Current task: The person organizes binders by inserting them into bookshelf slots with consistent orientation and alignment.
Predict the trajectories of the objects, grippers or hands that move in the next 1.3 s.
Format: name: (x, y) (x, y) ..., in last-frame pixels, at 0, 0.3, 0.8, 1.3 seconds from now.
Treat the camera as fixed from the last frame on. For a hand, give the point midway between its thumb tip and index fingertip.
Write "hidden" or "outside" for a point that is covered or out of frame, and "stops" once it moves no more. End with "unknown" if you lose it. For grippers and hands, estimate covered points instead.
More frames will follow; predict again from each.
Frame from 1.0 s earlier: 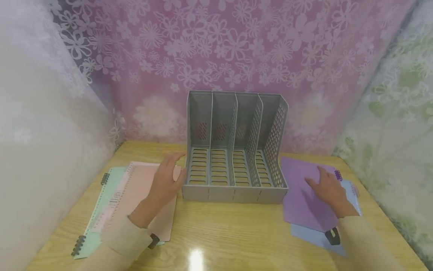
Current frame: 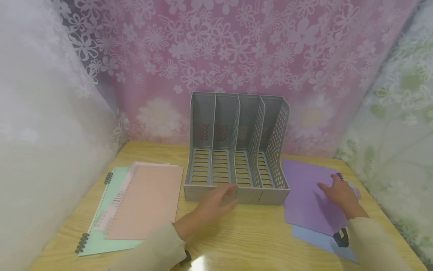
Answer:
left hand: (242, 193) (250, 203) (267, 211) (271, 206)
right hand: (330, 179) (331, 180) (337, 182) (346, 182)

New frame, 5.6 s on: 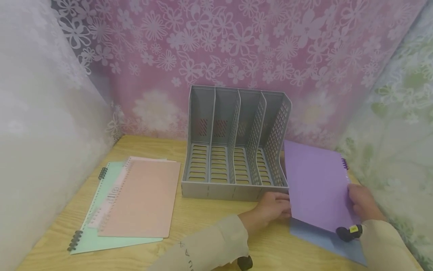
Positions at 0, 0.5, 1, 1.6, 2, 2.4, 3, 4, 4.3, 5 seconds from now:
purple binder: (318, 186) (319, 181) (315, 175) (311, 172) (303, 167) (290, 164) (272, 165) (245, 169) (237, 172) (229, 176)
left hand: (295, 201) (295, 198) (286, 191) (279, 189) (271, 183) (258, 176) (242, 170) (220, 168) (217, 169) (209, 169)

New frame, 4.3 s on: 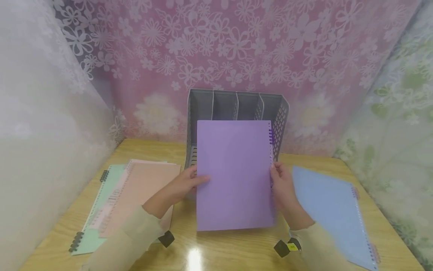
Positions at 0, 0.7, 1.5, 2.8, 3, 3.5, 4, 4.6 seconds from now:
purple binder: (235, 174) (227, 177) (225, 179) (239, 161) (244, 153) (264, 132) (287, 119) (313, 115)
left hand: (215, 171) (207, 171) (204, 172) (191, 160) (190, 159) (194, 167) stops
right hand: (275, 165) (266, 168) (257, 180) (268, 174) (270, 169) (283, 160) (293, 156) (307, 153)

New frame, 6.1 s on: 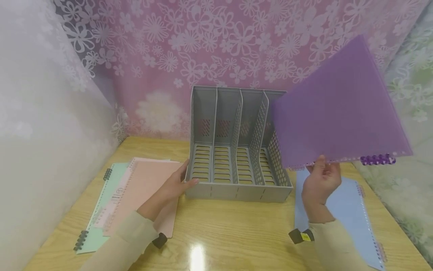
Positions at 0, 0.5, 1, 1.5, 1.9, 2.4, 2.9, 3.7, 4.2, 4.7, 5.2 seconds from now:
purple binder: (336, 114) (314, 124) (303, 130) (295, 134) (291, 136) stops
right hand: (324, 153) (310, 154) (303, 157) (298, 157) (298, 156) (297, 156) (306, 150) (307, 148) (317, 149) (340, 151) (346, 153)

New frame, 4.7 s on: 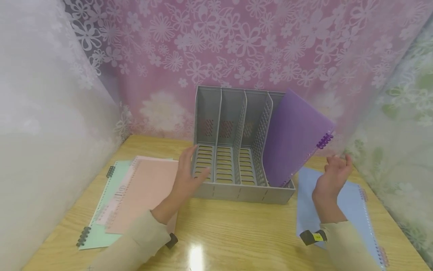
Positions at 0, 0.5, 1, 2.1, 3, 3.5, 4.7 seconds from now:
left hand: (207, 156) (221, 165) (241, 184) (272, 206) (289, 210) (297, 208) (298, 204)
right hand: (345, 154) (350, 156) (343, 166) (351, 190) (363, 199) unknown

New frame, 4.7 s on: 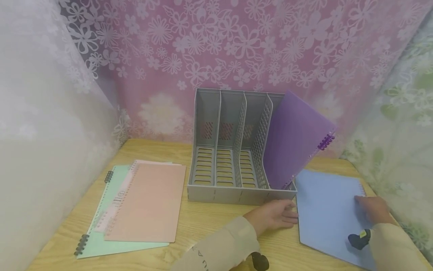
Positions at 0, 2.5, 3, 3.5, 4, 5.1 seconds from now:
blue binder: hidden (339, 173) (319, 170) (293, 170) (271, 167) (236, 165)
left hand: (300, 206) (288, 188) (268, 184) (244, 190) (224, 189) (195, 190)

